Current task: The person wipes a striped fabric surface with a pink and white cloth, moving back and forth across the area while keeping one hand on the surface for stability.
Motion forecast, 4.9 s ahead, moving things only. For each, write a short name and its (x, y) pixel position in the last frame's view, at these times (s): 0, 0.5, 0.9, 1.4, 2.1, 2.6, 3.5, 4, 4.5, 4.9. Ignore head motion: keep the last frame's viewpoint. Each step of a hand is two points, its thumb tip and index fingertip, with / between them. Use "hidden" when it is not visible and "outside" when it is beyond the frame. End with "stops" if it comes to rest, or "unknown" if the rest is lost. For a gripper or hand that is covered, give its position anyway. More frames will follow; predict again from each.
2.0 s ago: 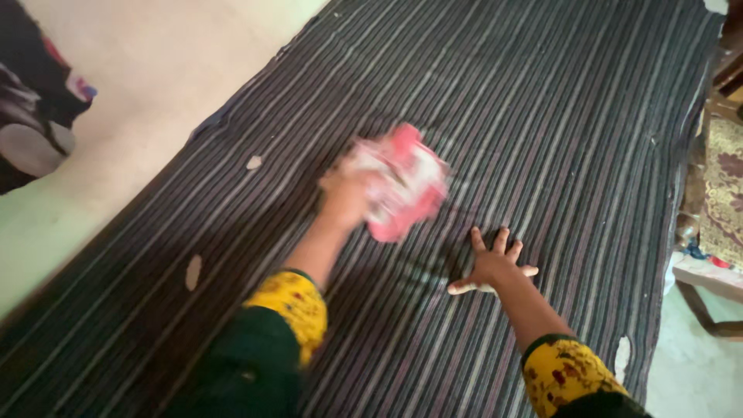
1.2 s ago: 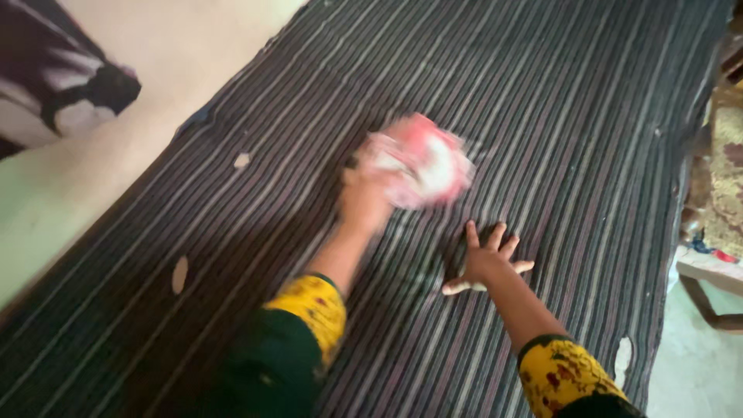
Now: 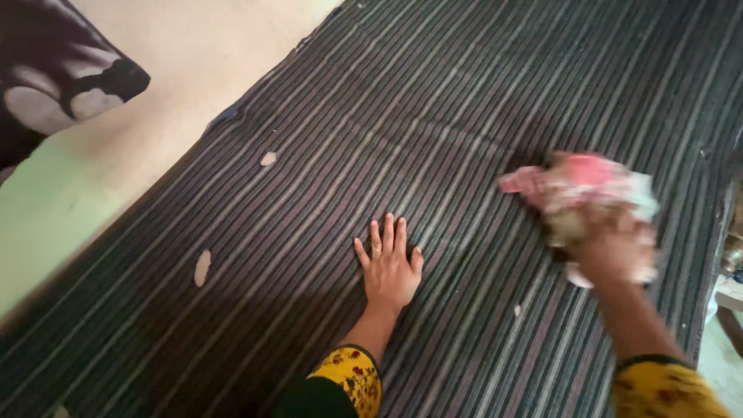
pink and white cloth: (586, 203) (433, 216) (636, 213) (437, 218) (540, 215) (596, 207) (580, 208) (497, 228) (577, 211) (471, 224)
right hand: (569, 250)/(585, 205) (421, 260)/(430, 223) (588, 257)/(615, 218) (431, 270)/(427, 233) (496, 242)/(516, 209) (573, 239)/(606, 219) (543, 264)/(581, 217) (473, 272)/(473, 236) (555, 259)/(567, 227) (454, 276)/(450, 239)

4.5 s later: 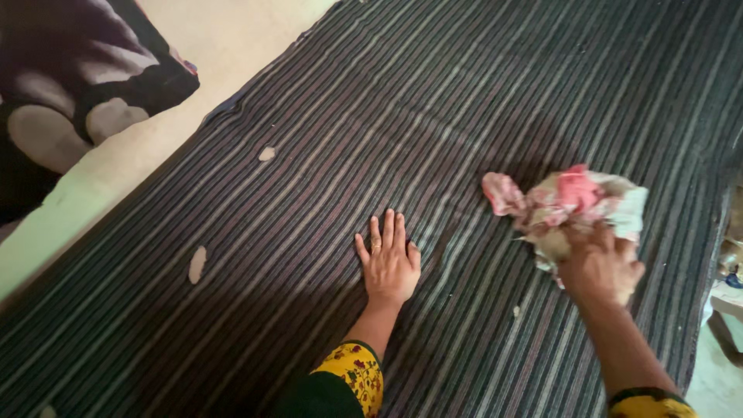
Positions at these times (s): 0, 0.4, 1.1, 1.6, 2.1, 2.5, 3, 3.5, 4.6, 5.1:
pink and white cloth: (577, 211) (471, 222) (601, 227) (450, 226) (468, 259) (410, 217) (524, 242) (374, 193) (312, 189) (518, 243)
left hand: (411, 244)/(397, 214) (411, 245)/(397, 214) (414, 244)/(398, 214) (421, 224)/(401, 202) (510, 352)/(489, 283) (399, 232)/(385, 216) (511, 278)/(514, 270) (361, 213)/(336, 197) (341, 225)/(336, 217) (505, 291)/(506, 270)
right hand: (554, 259)/(566, 227) (453, 274)/(450, 237) (563, 267)/(577, 233) (430, 288)/(448, 257) (495, 373)/(514, 309) (496, 375)/(524, 288) (493, 372)/(509, 299) (495, 373)/(520, 284) (495, 373)/(520, 283) (493, 373)/(514, 300)

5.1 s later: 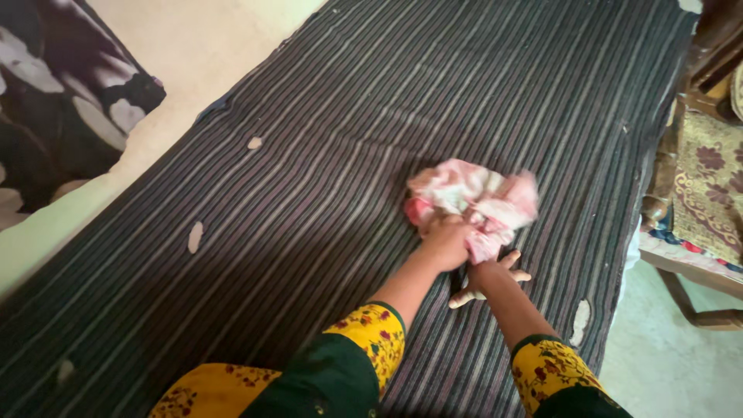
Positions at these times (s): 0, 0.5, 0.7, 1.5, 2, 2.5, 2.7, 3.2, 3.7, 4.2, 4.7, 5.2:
pink and white cloth: (470, 203) (337, 171) (308, 167) (454, 196) (393, 189) (563, 182) (515, 184) (447, 155) (479, 83) (442, 116) (526, 98) (523, 108)
left hand: (461, 244)/(462, 228) (323, 188)/(316, 178) (320, 192)/(316, 187) (388, 221)/(369, 195) (390, 230)/(376, 204) (384, 217)/(366, 191) (385, 218)/(367, 193) (384, 195)/(363, 172) (382, 171)/(363, 151) (382, 172)/(363, 152) (378, 169)/(358, 151) (496, 112)/(478, 90)
right hand: (451, 309)/(471, 252) (452, 308)/(472, 235) (452, 307)/(472, 234) (457, 214)/(469, 186) (381, 217)/(380, 189) (537, 206)/(573, 178) (484, 216)/(482, 199) (451, 177)/(444, 145) (478, 115)/(478, 85) (427, 150)/(426, 135) (523, 131)/(527, 107) (520, 127)/(524, 100)

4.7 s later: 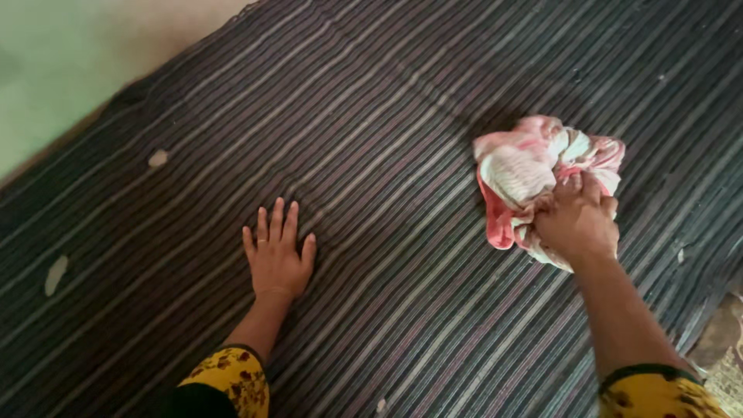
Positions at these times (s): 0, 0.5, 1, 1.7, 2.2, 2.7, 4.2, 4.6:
pink and white cloth: (546, 180) (541, 187) (548, 173) (562, 112) outside outside outside outside
left hand: (311, 234)/(290, 203) (498, 186)/(484, 145) (500, 185)/(484, 149) (510, 124)/(500, 94) (533, 14)/outside (521, 3)/outside (521, 1)/outside outside
right hand: (526, 229)/(546, 191) (527, 215)/(548, 175) (534, 209)/(546, 168) (544, 141)/(564, 104) (540, 14)/outside (550, 12)/outside (553, 17)/outside (578, 16)/outside

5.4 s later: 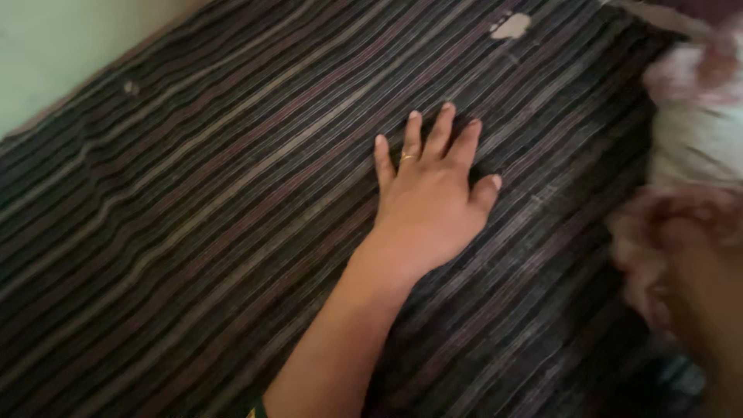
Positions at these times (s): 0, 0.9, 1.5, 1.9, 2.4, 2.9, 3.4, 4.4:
pink and white cloth: (691, 180) (603, 159) (702, 211) (519, 165) (678, 203) (569, 157) (517, 162) (554, 154)
left hand: (489, 180)/(467, 122) (489, 182)/(468, 122) (486, 175)/(464, 117) (470, 190)/(460, 133) (488, 174)/(466, 118) (478, 177)/(458, 120) (475, 190)/(472, 138) (469, 193)/(451, 147)
right hand: (596, 231)/(617, 176) (555, 228)/(582, 164) (584, 234)/(605, 161) (514, 243)/(537, 166) (578, 229)/(592, 175) (554, 232)/(570, 163) (532, 239)/(539, 181) (533, 236)/(557, 161)

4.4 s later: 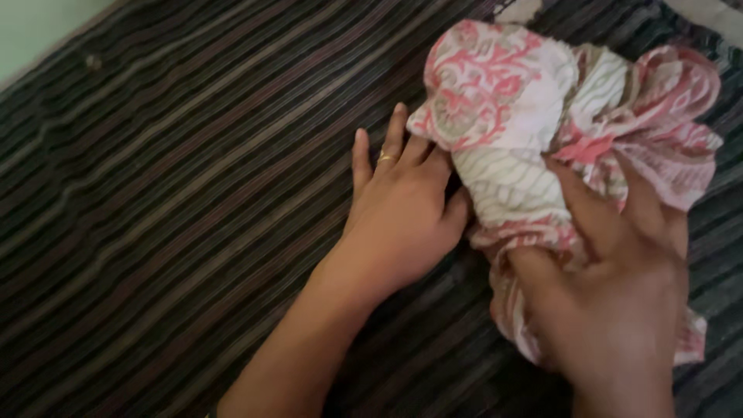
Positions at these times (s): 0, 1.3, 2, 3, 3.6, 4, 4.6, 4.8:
pink and white cloth: (560, 163) (327, 416) outside (90, 301) outside (92, 307) outside (169, 398)
left hand: (463, 195)/(448, 140) outside/(287, 382) outside (114, 356)/(128, 326) outside (119, 356)/(130, 336) outside outside/(167, 400)
right hand: (525, 251)/(562, 171) outside/(325, 396) outside outside outside outside outside outside

